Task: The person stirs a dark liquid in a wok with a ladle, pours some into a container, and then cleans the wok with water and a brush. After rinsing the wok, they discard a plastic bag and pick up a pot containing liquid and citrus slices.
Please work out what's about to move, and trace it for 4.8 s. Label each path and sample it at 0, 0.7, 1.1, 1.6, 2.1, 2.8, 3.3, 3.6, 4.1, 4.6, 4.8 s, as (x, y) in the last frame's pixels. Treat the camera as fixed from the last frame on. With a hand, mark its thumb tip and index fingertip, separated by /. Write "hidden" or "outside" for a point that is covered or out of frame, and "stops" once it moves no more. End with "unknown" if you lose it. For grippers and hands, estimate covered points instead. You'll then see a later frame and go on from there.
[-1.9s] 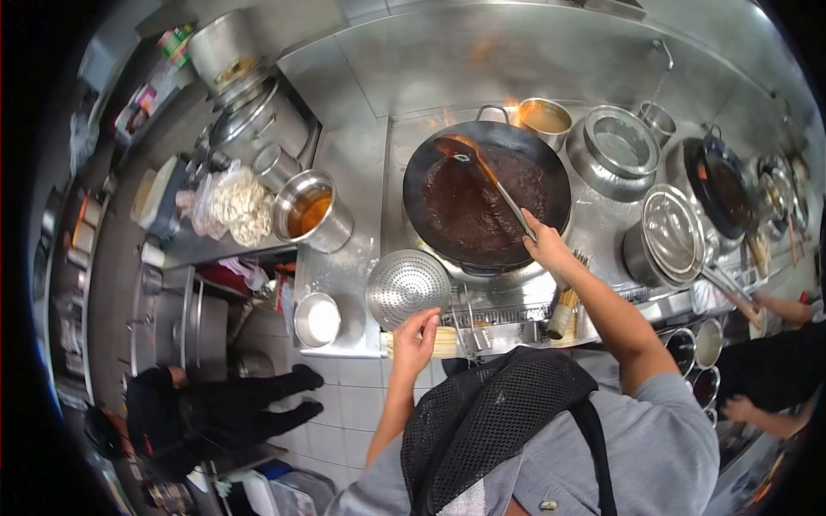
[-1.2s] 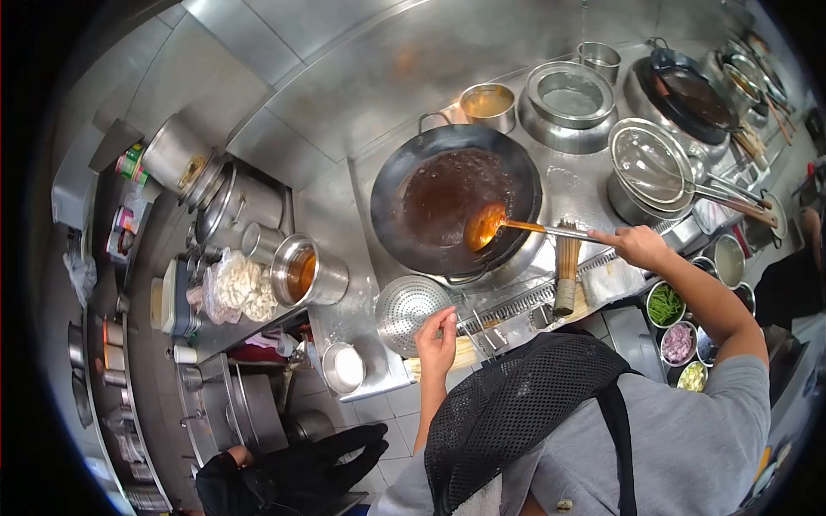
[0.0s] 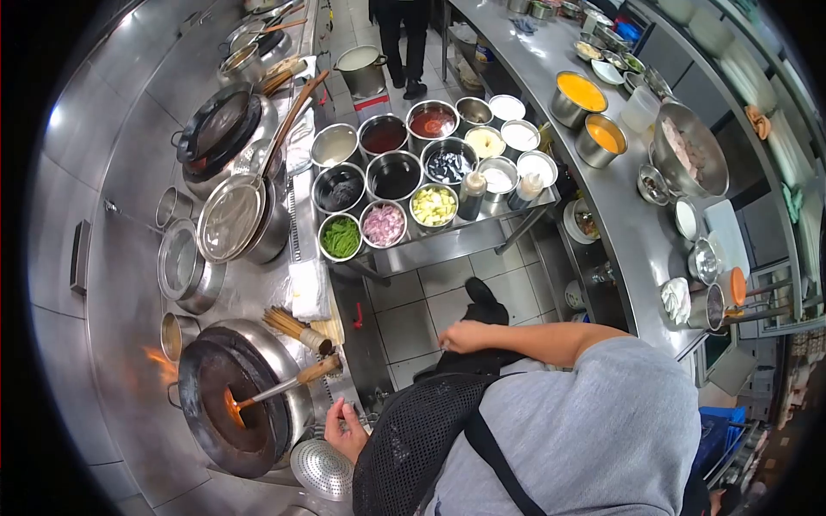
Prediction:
long metal ladle with wooden grip: (277, 390) (277, 390) (277, 390) (277, 390) (277, 390) (277, 390) (254, 407) (220, 388) (225, 396) (232, 402) (222, 382)
left hand: (346, 403)/(341, 398) (478, 266)/(472, 264) (486, 256)/(479, 257) (478, 272)/(472, 272) (483, 255)/(477, 256) (383, 400)/(378, 397) outside outside (288, 454)/(285, 454) (257, 433)/(253, 434) (267, 428)/(255, 429)
right hand: (449, 347)/(443, 343) (510, 272)/(506, 273) (511, 271)/(507, 273) (504, 315)/(497, 318) (503, 294)/(490, 297) (388, 344)/(382, 353) (299, 393)/(278, 383) (259, 388)/(256, 380) (248, 381)/(235, 377) (244, 385)/(244, 382) (259, 374)/(237, 371)

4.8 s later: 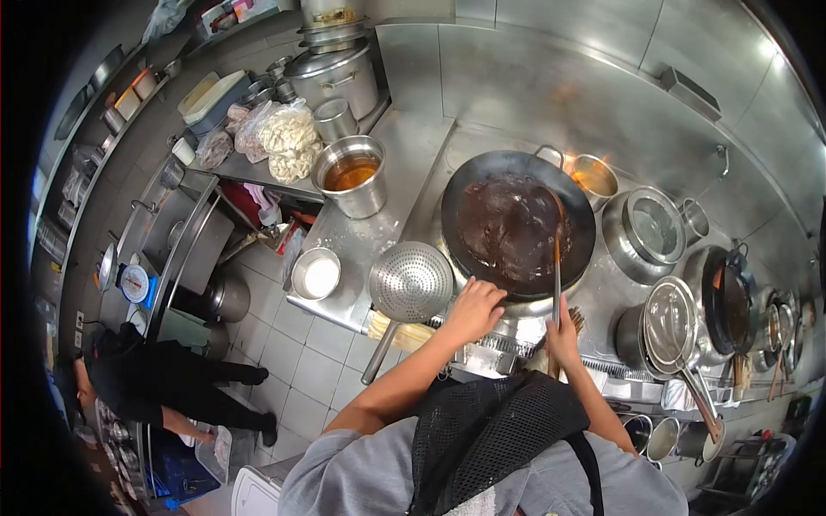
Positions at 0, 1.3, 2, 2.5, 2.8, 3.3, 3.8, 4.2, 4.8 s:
long metal ladle with wooden grip: (558, 264) (528, 266) (552, 258) (546, 254) (573, 254) (530, 284) (545, 225) (518, 257) (584, 304)
left hand: (501, 307)/(506, 291) (489, 325)/(503, 288) (488, 325)/(501, 289) (484, 325)/(498, 289) (484, 326)/(498, 290) (484, 326)/(497, 289) (486, 333)/(498, 298) (465, 322)/(467, 295) (487, 303)/(495, 289)
right hand: (549, 321)/(560, 293) (543, 303)/(541, 289) (541, 326)/(553, 301) (540, 319)/(554, 289) (572, 321)/(584, 293) (552, 327)/(541, 317) (558, 286)/(564, 258) (543, 315)/(548, 289) (615, 375)/(621, 344)

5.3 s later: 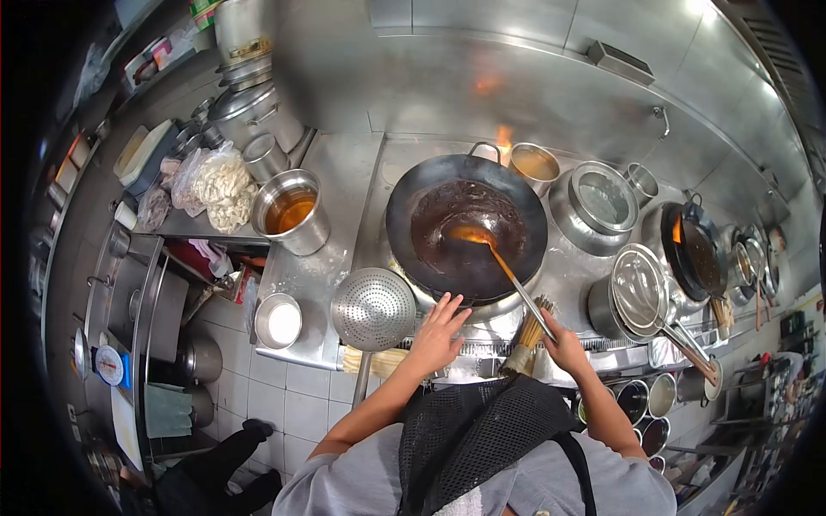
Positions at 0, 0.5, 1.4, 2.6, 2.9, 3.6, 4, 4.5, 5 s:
long metal ladle with wooden grip: (511, 277) (491, 278) (515, 267) (480, 281) (511, 260) (494, 292) (513, 267) (515, 243) (497, 286)
left hand: (462, 334)/(468, 308) (456, 343)/(465, 321) (458, 348)/(466, 328) (470, 350)/(478, 330) (467, 348)/(476, 329) unknown
right hand: (544, 336)/(545, 306) (515, 312)/(502, 307) (513, 324)/(520, 297) (512, 315)/(505, 302) (512, 325)/(521, 299) (512, 326)/(508, 309) (519, 320)/(530, 291) (525, 300)/(534, 270) (515, 317)/(508, 313)

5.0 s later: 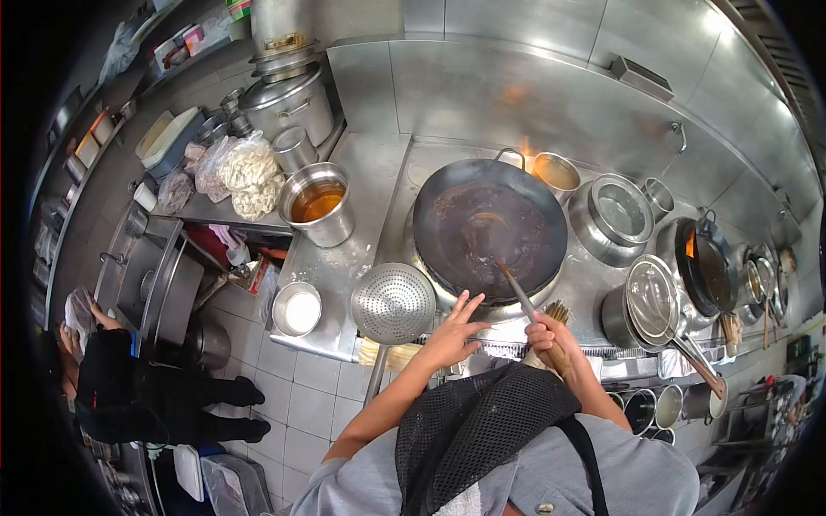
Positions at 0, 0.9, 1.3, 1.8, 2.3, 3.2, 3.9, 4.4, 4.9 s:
long metal ladle with wooden grip: (516, 288) (545, 228) (499, 283) (566, 241) (523, 290) (532, 285) (524, 283) stops
left hand: (480, 342)/(489, 325) (474, 347)/(481, 329) (438, 351)/(440, 339) (445, 343)/(447, 330) (457, 346)/(458, 336) (490, 396)/(493, 390) (521, 412)/(527, 385) (518, 416)/(528, 400) (499, 508)/(502, 500)
right hand: (535, 315)/(528, 311) (556, 274)/(565, 249) (525, 303)/(512, 296) (583, 312)/(586, 280) (542, 333)/(543, 308) (549, 328)/(548, 307) (514, 510)/(516, 504) outside unknown

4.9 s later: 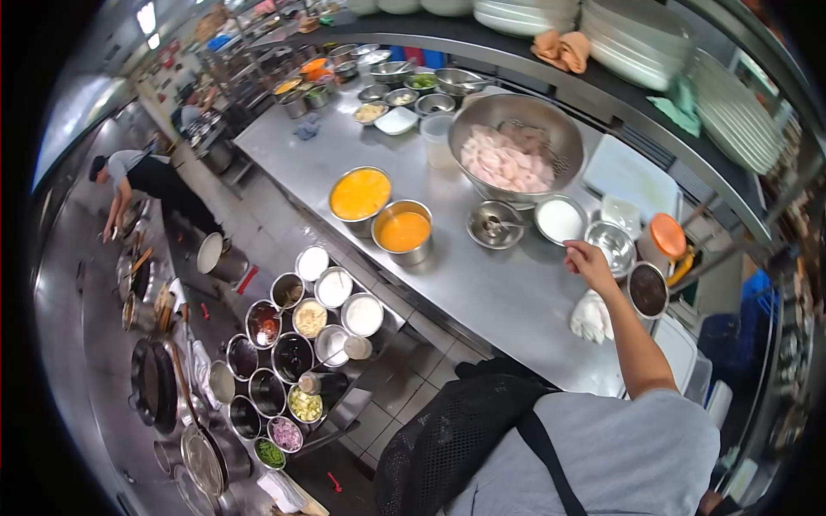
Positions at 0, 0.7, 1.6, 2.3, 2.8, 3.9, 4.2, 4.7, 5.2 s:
clear plastic tub: (439, 139) (439, 139) (439, 139) (418, 145) (554, 347) outside outside stops
plastic tub of yellow liquid: hidden hidden (475, 99) (382, 95) (515, 302) hidden hidden hidden hidden
left hand: (403, 431)/(400, 427) (386, 441)/(382, 439) unknown
right hand: (569, 247)/(563, 242) (464, 316)/(457, 310) (453, 111)/(454, 95) (426, 103)/(412, 100) (543, 312)/(534, 313) outside outside outside outside

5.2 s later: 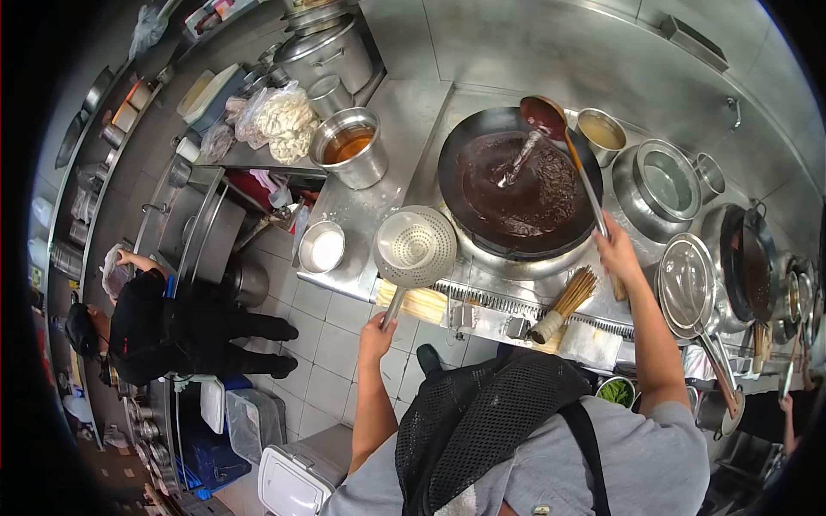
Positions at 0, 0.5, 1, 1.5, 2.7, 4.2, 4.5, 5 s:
long metal ladle with wooden grip: (583, 178) (531, 225) (540, 245) (495, 252) (464, 265) (536, 230) (513, 236) (484, 249)
perforated metal skimmer: (414, 249) (410, 252) (407, 253) (405, 258) (394, 267) (374, 273) stops
left hand: (393, 317)/(383, 310) (393, 326)/(387, 314) (393, 325)/(391, 312) (394, 326)/(392, 310) (393, 327)/(393, 312) (381, 392)/(385, 390) (379, 383)/(382, 381) (376, 394)/(377, 389)
right hand: (595, 232)/(598, 210) (536, 240)/(519, 242) (536, 266)/(517, 269) (506, 302)/(476, 297) (477, 342)/(478, 307) (543, 261)/(519, 262) (531, 285)/(496, 283) (486, 318)/(476, 301)

